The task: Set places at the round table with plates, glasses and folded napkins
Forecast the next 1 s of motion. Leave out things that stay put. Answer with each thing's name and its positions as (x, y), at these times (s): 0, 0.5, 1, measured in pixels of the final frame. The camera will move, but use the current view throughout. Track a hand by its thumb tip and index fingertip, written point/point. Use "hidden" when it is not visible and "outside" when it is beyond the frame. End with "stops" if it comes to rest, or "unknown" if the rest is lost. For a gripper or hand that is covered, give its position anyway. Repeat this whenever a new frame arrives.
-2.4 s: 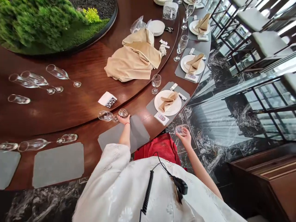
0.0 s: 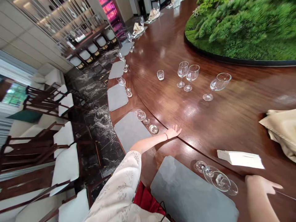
left hand: (174, 132)/(180, 130) (178, 135)/(185, 140) (199, 138)/(202, 138)

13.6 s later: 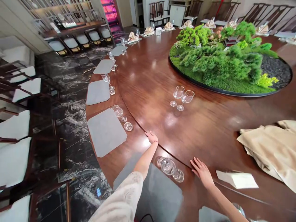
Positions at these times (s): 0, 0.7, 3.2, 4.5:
large round wooden turntable: (222, 77) (209, 77) (241, 72) (238, 77)
left hand: (150, 129)/(150, 129) (140, 120)/(136, 121) (146, 123)/(145, 125) (133, 174)/(132, 171)
right hand: (194, 166)/(189, 160) (187, 159)/(177, 156) (214, 172)/(210, 167) (209, 171)/(207, 169)

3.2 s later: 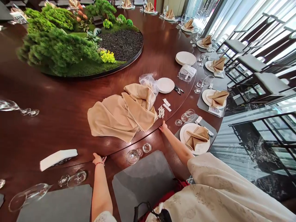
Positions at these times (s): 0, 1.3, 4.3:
large white dinner plate: (186, 58) (186, 58) (169, 161)
large round wooden turntable: (88, 59) (95, 62) (112, 120)
left hand: (95, 153)/(97, 155) (126, 200)/(126, 197) (144, 180)/(149, 176)
right hand: (163, 120)/(160, 120) (161, 122)/(159, 123) (181, 168)/(180, 163)

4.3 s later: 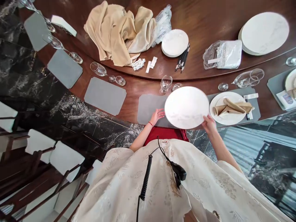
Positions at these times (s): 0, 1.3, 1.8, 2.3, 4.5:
large white dinner plate: (187, 107) (160, 110) stops
small white plate: (175, 42) (175, 42) (175, 42) (175, 42) (193, 93)
left hand: (159, 108)/(163, 110) (148, 116)/(146, 116) (148, 117)/(146, 117) (148, 116)/(146, 117) (146, 112)/(148, 113)
right hand: (194, 115)/(195, 113) (174, 113)/(175, 112) (162, 87)/(165, 84) (173, 86)/(174, 85) (204, 98)/(203, 104)

